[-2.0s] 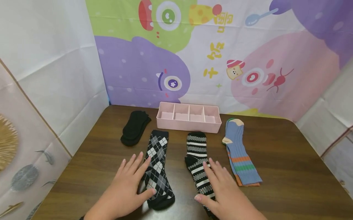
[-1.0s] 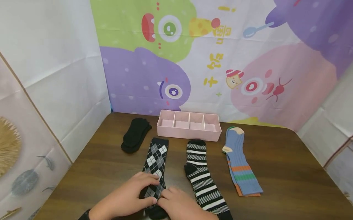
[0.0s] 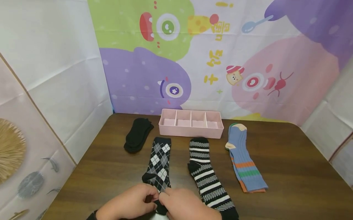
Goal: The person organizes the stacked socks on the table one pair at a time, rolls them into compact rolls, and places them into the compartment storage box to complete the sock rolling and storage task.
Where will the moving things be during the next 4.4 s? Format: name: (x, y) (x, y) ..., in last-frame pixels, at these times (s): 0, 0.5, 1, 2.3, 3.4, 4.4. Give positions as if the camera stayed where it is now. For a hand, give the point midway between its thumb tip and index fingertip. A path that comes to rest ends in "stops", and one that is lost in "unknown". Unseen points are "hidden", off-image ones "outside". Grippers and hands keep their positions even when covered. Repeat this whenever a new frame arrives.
left hand: (156, 201) (156, 202) (159, 200) (158, 192) (159, 199) (160, 195)
right hand: (164, 203) (165, 203) (164, 197) (163, 189) (163, 196) (162, 193)

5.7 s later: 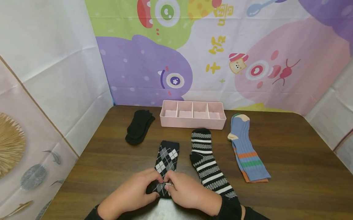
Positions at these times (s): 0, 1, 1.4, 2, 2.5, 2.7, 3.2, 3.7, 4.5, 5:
black and gray argyle socks: (165, 169) (165, 170) (165, 170) (165, 170) (164, 173) (163, 175) (164, 175) (165, 177) (165, 178) (167, 176)
left hand: (159, 185) (161, 183) (158, 182) (160, 183) (160, 181) (161, 181) (161, 180) (159, 182) (157, 175) (165, 175)

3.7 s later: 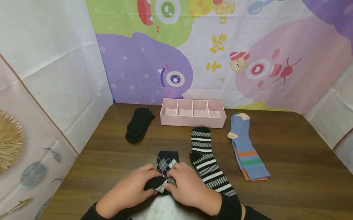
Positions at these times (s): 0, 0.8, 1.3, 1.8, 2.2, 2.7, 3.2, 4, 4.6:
black and gray argyle socks: (164, 175) (165, 176) (167, 174) (166, 176) (165, 176) (165, 177) (164, 180) (163, 183) (162, 185)
left hand: (159, 180) (157, 173) (164, 173) (167, 180) (165, 178) (164, 177) (163, 176) (162, 183) (163, 178)

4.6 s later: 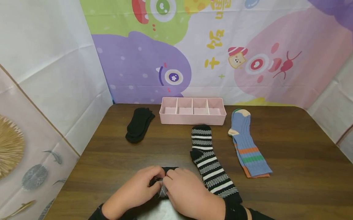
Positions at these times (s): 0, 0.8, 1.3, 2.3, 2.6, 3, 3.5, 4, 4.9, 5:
black and gray argyle socks: (162, 185) (162, 183) (161, 182) (164, 182) (163, 184) (164, 183) (167, 183) (171, 182) stops
left hand: (163, 178) (166, 179) (164, 176) (164, 176) (163, 174) (161, 174) (164, 176) (168, 183) (160, 157) (159, 142)
right hand: (165, 184) (166, 182) (165, 181) (166, 178) (165, 173) (167, 171) (174, 178) (171, 176) (171, 173) (171, 173)

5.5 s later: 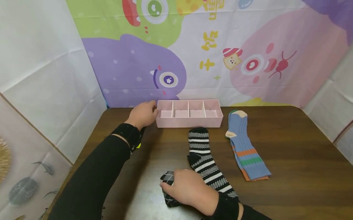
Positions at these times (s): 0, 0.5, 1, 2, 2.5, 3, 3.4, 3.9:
black and gray argyle socks: (169, 188) (169, 188) (169, 188) (169, 189) (169, 192) (174, 187) (175, 127) (167, 103)
right hand: (167, 179) (168, 179) (168, 179) (168, 178) (166, 183) (168, 176) (170, 121) (166, 101)

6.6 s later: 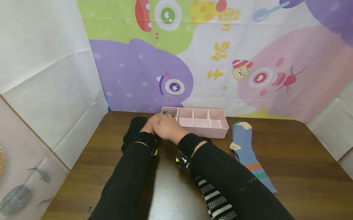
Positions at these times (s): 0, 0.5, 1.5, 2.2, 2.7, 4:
left hand: (164, 118) (161, 113) (160, 113) (198, 155) (210, 211) (201, 215)
right hand: (155, 120) (175, 148) (208, 167) (208, 166) (206, 164) (196, 164)

